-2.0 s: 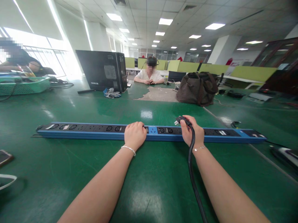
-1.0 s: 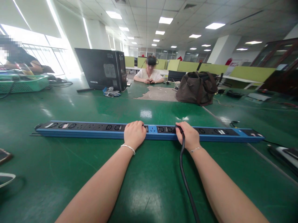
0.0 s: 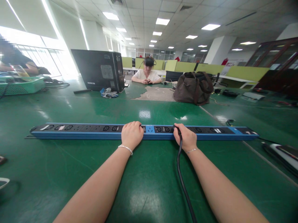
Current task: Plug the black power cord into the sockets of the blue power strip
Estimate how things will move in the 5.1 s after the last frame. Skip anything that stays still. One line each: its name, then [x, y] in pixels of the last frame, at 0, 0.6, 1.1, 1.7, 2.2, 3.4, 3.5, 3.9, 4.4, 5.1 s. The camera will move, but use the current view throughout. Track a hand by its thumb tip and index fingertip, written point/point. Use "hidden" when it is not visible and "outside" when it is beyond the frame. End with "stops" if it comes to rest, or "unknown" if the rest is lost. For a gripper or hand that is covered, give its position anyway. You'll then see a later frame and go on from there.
black power cord with plug: [177, 129] [194, 117] [198, 121] [215, 126] [213, 127] [209, 130] [210, 130] [210, 129] [210, 130] [226, 123]
right hand: [176, 129]/[174, 125] [194, 119]/[192, 115] [199, 120]/[199, 118] [213, 124]/[212, 123] [211, 127]/[211, 124] [209, 131]/[207, 127] [209, 131]/[207, 127] [208, 131]/[207, 127] [208, 131]/[207, 127] [226, 126]/[227, 121]

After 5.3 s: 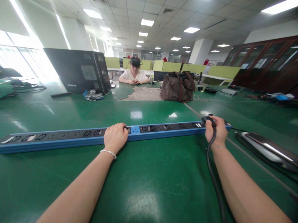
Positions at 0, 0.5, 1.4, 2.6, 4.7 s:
black power cord with plug: [208, 120] [216, 122] [214, 122] [212, 123] [229, 120]
right hand: [208, 121]/[210, 117] [215, 122]/[217, 120] [212, 123]/[213, 120] [211, 126]/[210, 121] [229, 122]/[230, 119]

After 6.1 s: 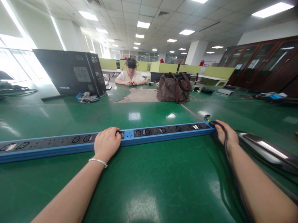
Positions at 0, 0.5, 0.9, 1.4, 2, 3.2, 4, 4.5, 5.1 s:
black power cord with plug: [215, 124] [215, 124] [215, 123] [215, 124] [215, 124] [226, 116] [210, 123] [209, 123] [208, 125]
left hand: [118, 133]/[119, 132] [117, 133]/[119, 132] [117, 133]/[119, 132] [117, 133]/[118, 131] [118, 133]/[119, 131] [121, 141]/[116, 131] stops
right hand: [216, 126]/[216, 121] [216, 126]/[216, 122] [216, 126]/[215, 122] [216, 126]/[217, 122] [216, 126]/[215, 121] [228, 121]/[228, 114] [211, 125]/[209, 120] [211, 125]/[209, 120] [209, 127]/[207, 121]

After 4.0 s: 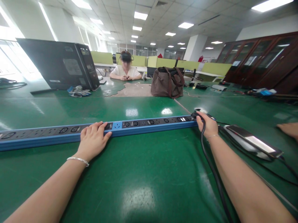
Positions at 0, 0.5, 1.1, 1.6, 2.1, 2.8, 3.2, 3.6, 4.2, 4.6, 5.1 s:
black power cord with plug: [197, 115] [196, 115] [195, 117] [195, 118] [196, 117] [195, 117] [195, 117] [195, 117] [199, 111] [179, 117] [177, 117]
right hand: [197, 117]/[196, 112] [197, 117]/[196, 113] [196, 119]/[195, 114] [196, 120]/[196, 115] [195, 119]/[197, 114] [196, 118]/[197, 118] [196, 118]/[197, 118] [195, 118]/[197, 118] [200, 113]/[201, 110] [179, 117]/[178, 113] [176, 119]/[175, 114]

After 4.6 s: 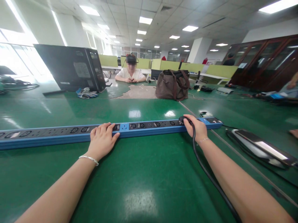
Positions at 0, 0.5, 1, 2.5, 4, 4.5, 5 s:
black power cord with plug: [185, 120] [183, 120] [182, 122] [194, 116] [202, 119] [203, 118] [201, 119]
right hand: [186, 120]/[184, 116] [183, 121]/[181, 117] [182, 124]/[180, 118] [193, 119]/[192, 114] [202, 121]/[201, 115] [203, 121]/[202, 115] [201, 122]/[201, 116]

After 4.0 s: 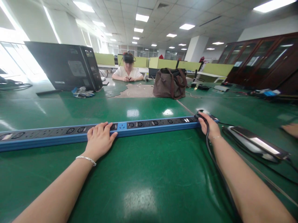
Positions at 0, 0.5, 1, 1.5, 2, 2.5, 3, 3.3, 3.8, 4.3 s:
black power cord with plug: [200, 116] [200, 116] [198, 117] [198, 118] [199, 117] [214, 108] [211, 115] [211, 115] [207, 116] [205, 117]
right hand: [200, 119]/[199, 113] [201, 118]/[200, 113] [198, 120]/[198, 114] [198, 120]/[199, 115] [199, 119]/[200, 115] [214, 110]/[216, 105] [211, 117]/[213, 113] [211, 117]/[213, 113] [206, 118]/[206, 113] [205, 119]/[204, 114]

